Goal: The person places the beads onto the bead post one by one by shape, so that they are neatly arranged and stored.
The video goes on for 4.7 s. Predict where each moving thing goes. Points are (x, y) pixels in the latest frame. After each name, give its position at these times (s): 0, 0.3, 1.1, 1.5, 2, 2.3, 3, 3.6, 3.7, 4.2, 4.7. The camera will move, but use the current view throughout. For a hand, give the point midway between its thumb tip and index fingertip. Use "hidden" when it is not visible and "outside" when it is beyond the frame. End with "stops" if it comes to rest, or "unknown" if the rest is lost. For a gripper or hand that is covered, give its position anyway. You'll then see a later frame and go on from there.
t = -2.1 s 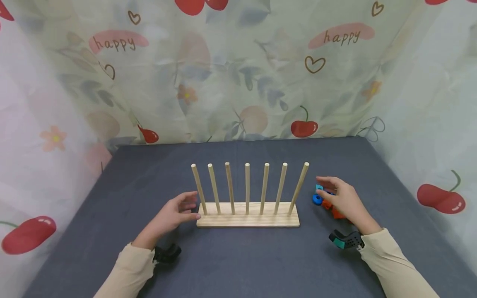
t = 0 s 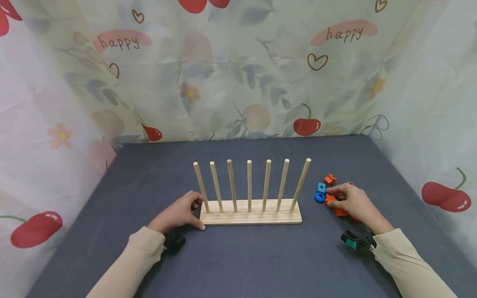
orange star bead: (331, 199) (331, 199) (331, 198) (332, 182) (333, 158) (323, 149) (284, 135) (256, 140) (252, 142) (238, 148) (232, 154)
right hand: (322, 195) (322, 196) (323, 196) (324, 180) (326, 155) (320, 147) (284, 136) (258, 140) (253, 143) (238, 147) (231, 152)

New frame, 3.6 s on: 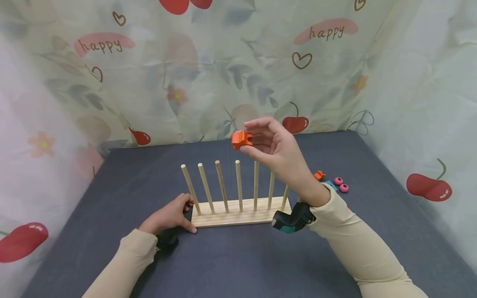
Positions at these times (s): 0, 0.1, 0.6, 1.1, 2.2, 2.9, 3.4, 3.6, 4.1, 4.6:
orange star bead: (241, 140) (237, 142) (224, 148) (219, 154) (217, 161) (222, 187) (225, 202) (226, 205) (227, 207) (227, 208)
right hand: (244, 139) (240, 142) (225, 148) (218, 153) (219, 160) (224, 185) (226, 199) (226, 201) stops

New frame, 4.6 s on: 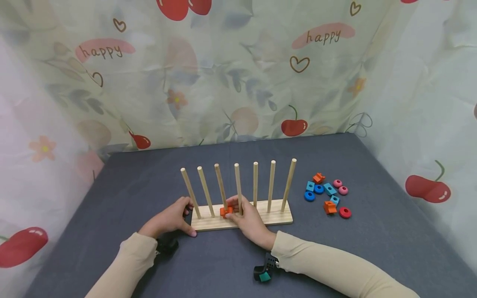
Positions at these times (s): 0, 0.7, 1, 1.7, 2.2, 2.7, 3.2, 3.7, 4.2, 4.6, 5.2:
right hand: (227, 206) (227, 206) (230, 205) (259, 209) (309, 186) (325, 187) (328, 196) (323, 198) (320, 199) stops

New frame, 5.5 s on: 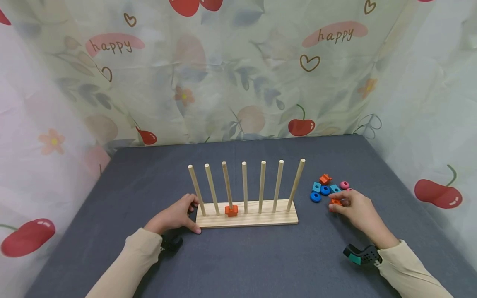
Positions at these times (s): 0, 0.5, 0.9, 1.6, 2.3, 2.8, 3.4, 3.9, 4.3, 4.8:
orange star bead: (335, 202) (327, 190) (325, 176) (324, 155) (283, 145) (254, 154) (233, 160) (225, 160) (223, 161) (225, 165)
right hand: (325, 201) (320, 186) (319, 173) (320, 155) (281, 146) (251, 155) (231, 160) (223, 160) (222, 161) (225, 165)

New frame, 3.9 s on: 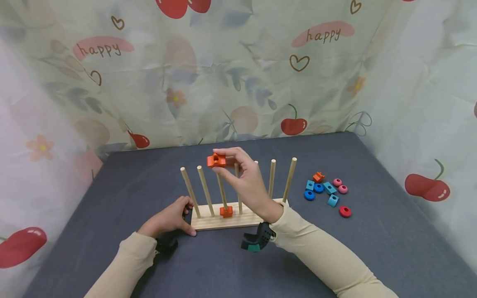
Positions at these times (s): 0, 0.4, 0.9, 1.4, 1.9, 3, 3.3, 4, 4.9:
orange star bead: (216, 161) (214, 162) (216, 167) (220, 182) (224, 201) (225, 205) stops
right hand: (215, 161) (214, 162) (217, 166) (220, 181) (224, 199) (224, 204) (224, 204) (226, 205) (249, 210)

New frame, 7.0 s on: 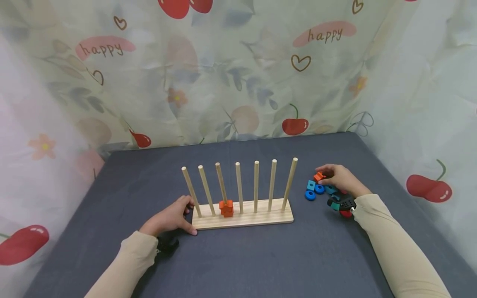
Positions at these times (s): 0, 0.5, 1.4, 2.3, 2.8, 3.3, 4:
orange star bead: (319, 176) (322, 174) (314, 157) (307, 139) (282, 134) (244, 149) (222, 157)
right hand: (314, 175) (316, 176) (311, 156) (305, 135) (280, 133) (243, 148) (221, 159)

